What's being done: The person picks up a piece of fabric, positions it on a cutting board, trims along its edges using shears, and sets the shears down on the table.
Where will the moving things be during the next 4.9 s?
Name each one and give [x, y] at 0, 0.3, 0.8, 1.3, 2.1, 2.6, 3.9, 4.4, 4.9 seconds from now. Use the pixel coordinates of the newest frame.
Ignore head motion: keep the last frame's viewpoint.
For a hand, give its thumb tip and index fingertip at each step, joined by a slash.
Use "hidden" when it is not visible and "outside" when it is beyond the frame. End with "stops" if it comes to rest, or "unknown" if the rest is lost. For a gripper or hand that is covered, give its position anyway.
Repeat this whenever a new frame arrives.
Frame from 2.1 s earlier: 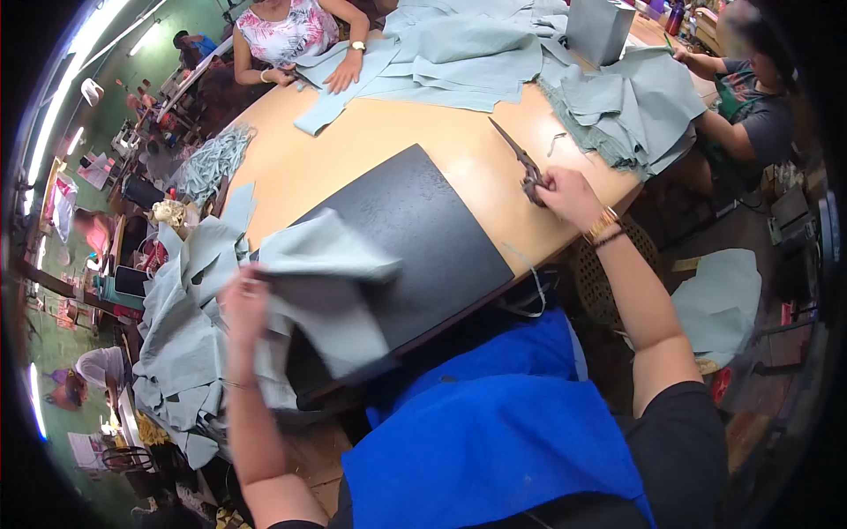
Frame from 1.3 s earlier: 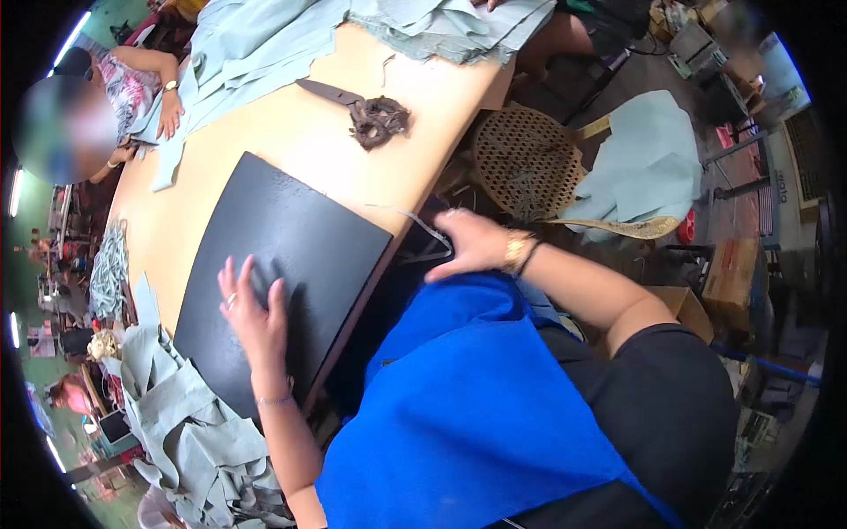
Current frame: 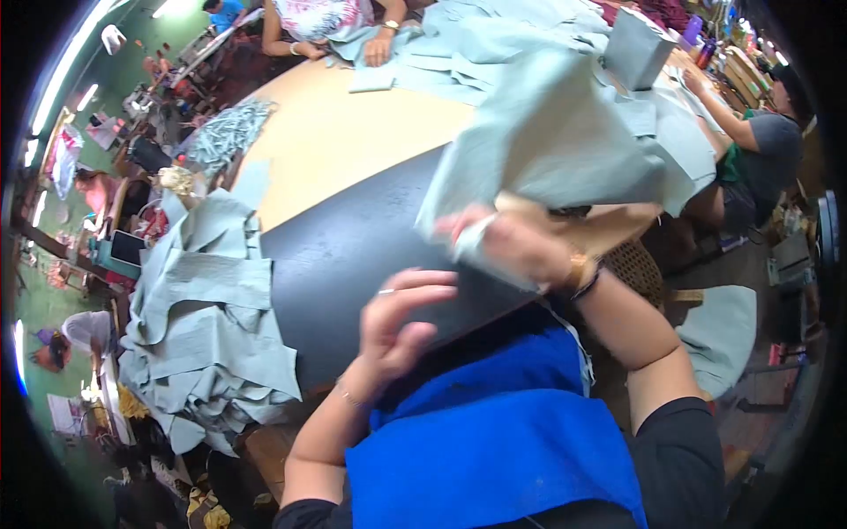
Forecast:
large metal shears: [561, 183] [561, 183] [561, 183] [561, 183] [561, 183] [561, 183] [577, 198] [552, 320] [539, 323]
pale green fabric piece with long flaps: [549, 145] [418, 208] [479, 251] [492, 277] [384, 236] [381, 259] [354, 277] [347, 269] [341, 276]
left hand: [437, 329]/[450, 290] [323, 330]/[320, 313] [352, 226]/[376, 219] [352, 266]/[358, 254] [228, 260]/[232, 258] [364, 294]/[343, 253] [311, 244]/[302, 207] [372, 283]/[367, 239] [434, 256]/[438, 239]
right hand: [479, 227]/[450, 230] [445, 356]/[432, 358] [480, 345]/[476, 349] [519, 287]/[515, 295] [461, 58]/[442, 62] [434, 207]/[454, 179] [583, 209]/[577, 216] [584, 336]/[570, 350] [571, 343]/[555, 356]

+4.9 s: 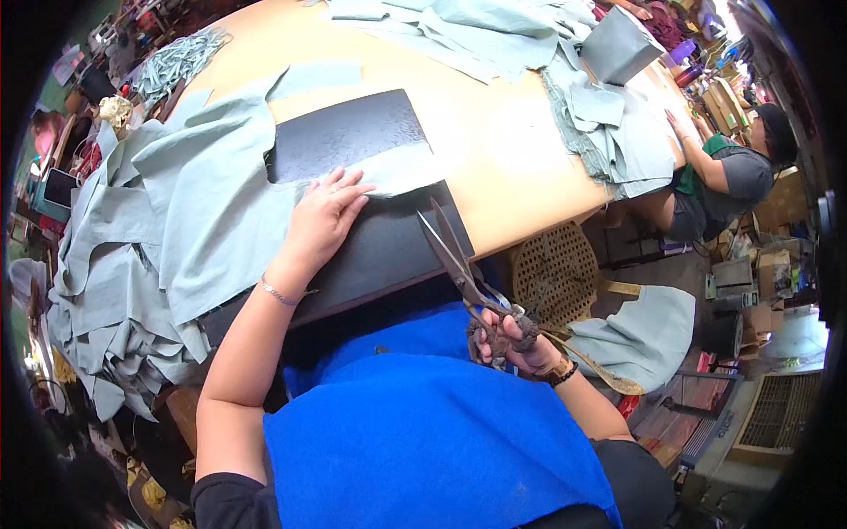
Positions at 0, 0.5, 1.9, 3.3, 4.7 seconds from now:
large metal shears: [472, 290] [467, 277] [466, 282] [482, 257] [418, 263]
pale green fabric piece with long flaps: [232, 192] [229, 194] hidden [231, 204] [265, 131]
left hand: [363, 205]/[370, 186] [361, 271]/[360, 222] unknown
right hand: [506, 316]/[487, 329] [491, 303]/[474, 316] [470, 309]/[473, 316] [494, 281]/[485, 289] [456, 280]/[461, 294]

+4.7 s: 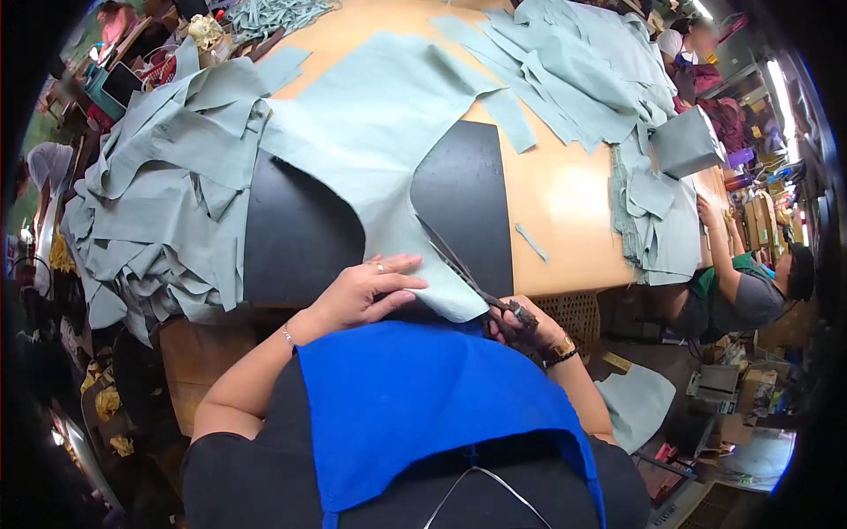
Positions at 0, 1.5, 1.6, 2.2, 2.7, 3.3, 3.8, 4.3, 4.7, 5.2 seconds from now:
large metal shears: [486, 296] [481, 309] [481, 309] [471, 304] [468, 302] [464, 292] [461, 292] [461, 298] [465, 303] [469, 302]
pale green fabric piece with long flaps: [377, 126] [372, 142] [371, 143] [370, 148] [370, 150] [373, 153] [379, 152] [378, 157] [382, 158] [390, 167]
left hand: [406, 297]/[421, 285] [402, 270]/[366, 201] [404, 271]/[366, 202] [409, 280]/[371, 211] [412, 282]/[375, 213] [385, 259]/[378, 214] [391, 267]/[373, 192] [395, 274]/[374, 199] [404, 276]/[377, 201] [402, 244]/[386, 186]
right hand: [500, 316]/[496, 327] [494, 336]/[500, 339] [494, 336]/[498, 338] [484, 331]/[492, 335] [482, 329]/[485, 333] [479, 323]/[486, 328] [478, 323]/[484, 329] [477, 328]/[481, 337] [475, 334]/[477, 339] [479, 334]/[482, 341]

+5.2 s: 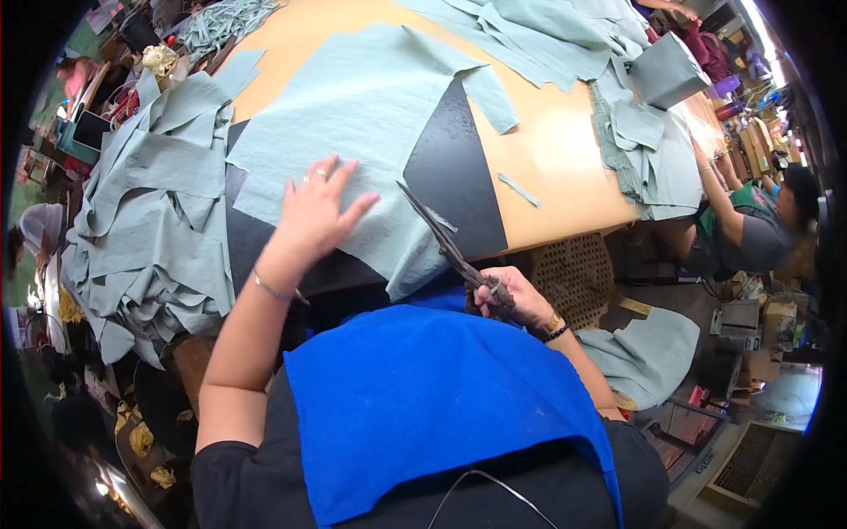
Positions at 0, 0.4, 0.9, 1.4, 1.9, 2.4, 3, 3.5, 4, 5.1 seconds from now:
large metal shears: [459, 262] [458, 260] [458, 253] [463, 249] [460, 241] [462, 239] [463, 239] [463, 233] stops
pale green fabric piece with long flaps: [351, 139] [347, 141] [338, 148] [337, 153] [341, 145] [346, 152] [351, 160] [352, 148] hidden hidden
left hand: [378, 213]/[353, 159] [369, 208]/[356, 147] [381, 214]/[355, 155] [395, 215]/[361, 163] [386, 212]/[367, 151] unknown
right hand: [476, 294]/[481, 301] [473, 285]/[477, 294] [472, 279]/[477, 290] [477, 280]/[479, 290] [472, 267]/[471, 277] [469, 267]/[470, 274] [466, 259]/[465, 272] [464, 254]/[467, 273] stops

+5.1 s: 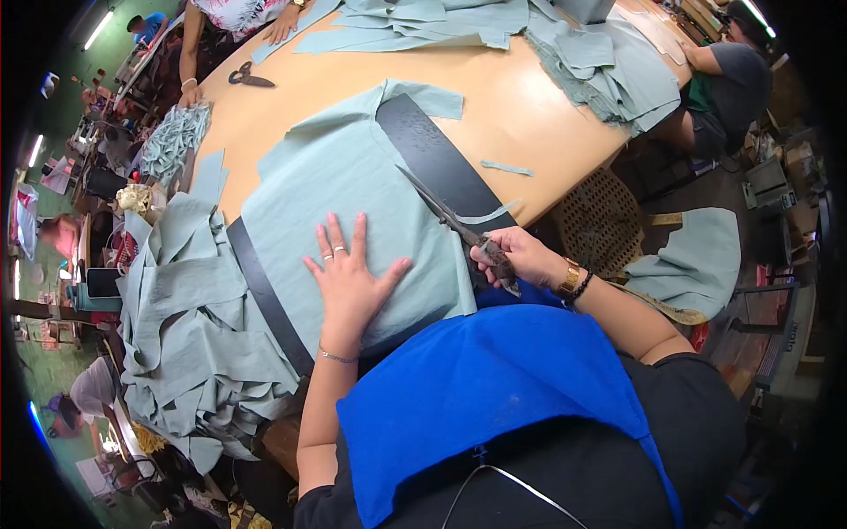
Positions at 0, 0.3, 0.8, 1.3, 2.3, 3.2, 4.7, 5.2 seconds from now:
pale green fabric piece with long flaps: hidden hidden [348, 210] hidden hidden [361, 225] [376, 227] [380, 225]
right hand: [471, 252]/[482, 266] [479, 260]/[493, 271] [479, 257]/[494, 268] [477, 241]/[489, 260] [482, 260]/[496, 273] [475, 254]/[490, 268] [494, 255]/[507, 266] [489, 248]/[500, 260]

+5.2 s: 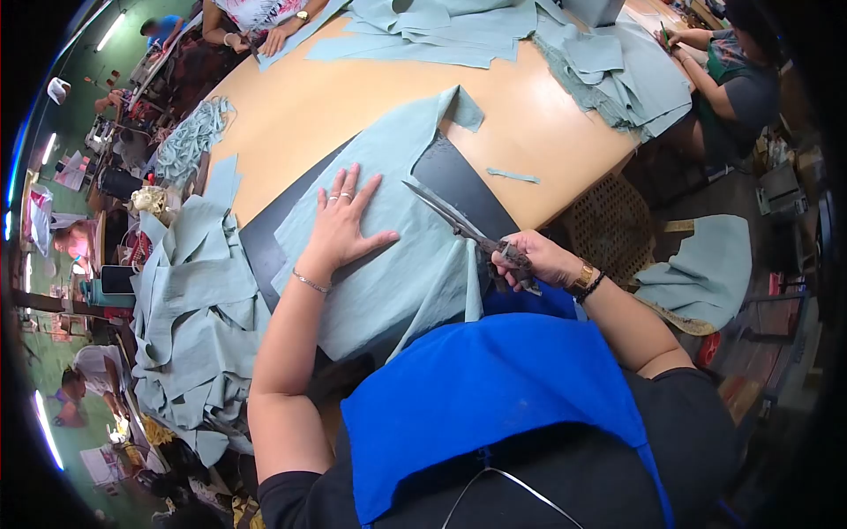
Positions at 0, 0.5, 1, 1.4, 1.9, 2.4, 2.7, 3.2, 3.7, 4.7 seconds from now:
pale green fabric piece with long flaps: [386, 231] hidden hidden hidden hidden hidden [398, 251] [401, 258] [403, 265] [396, 265]

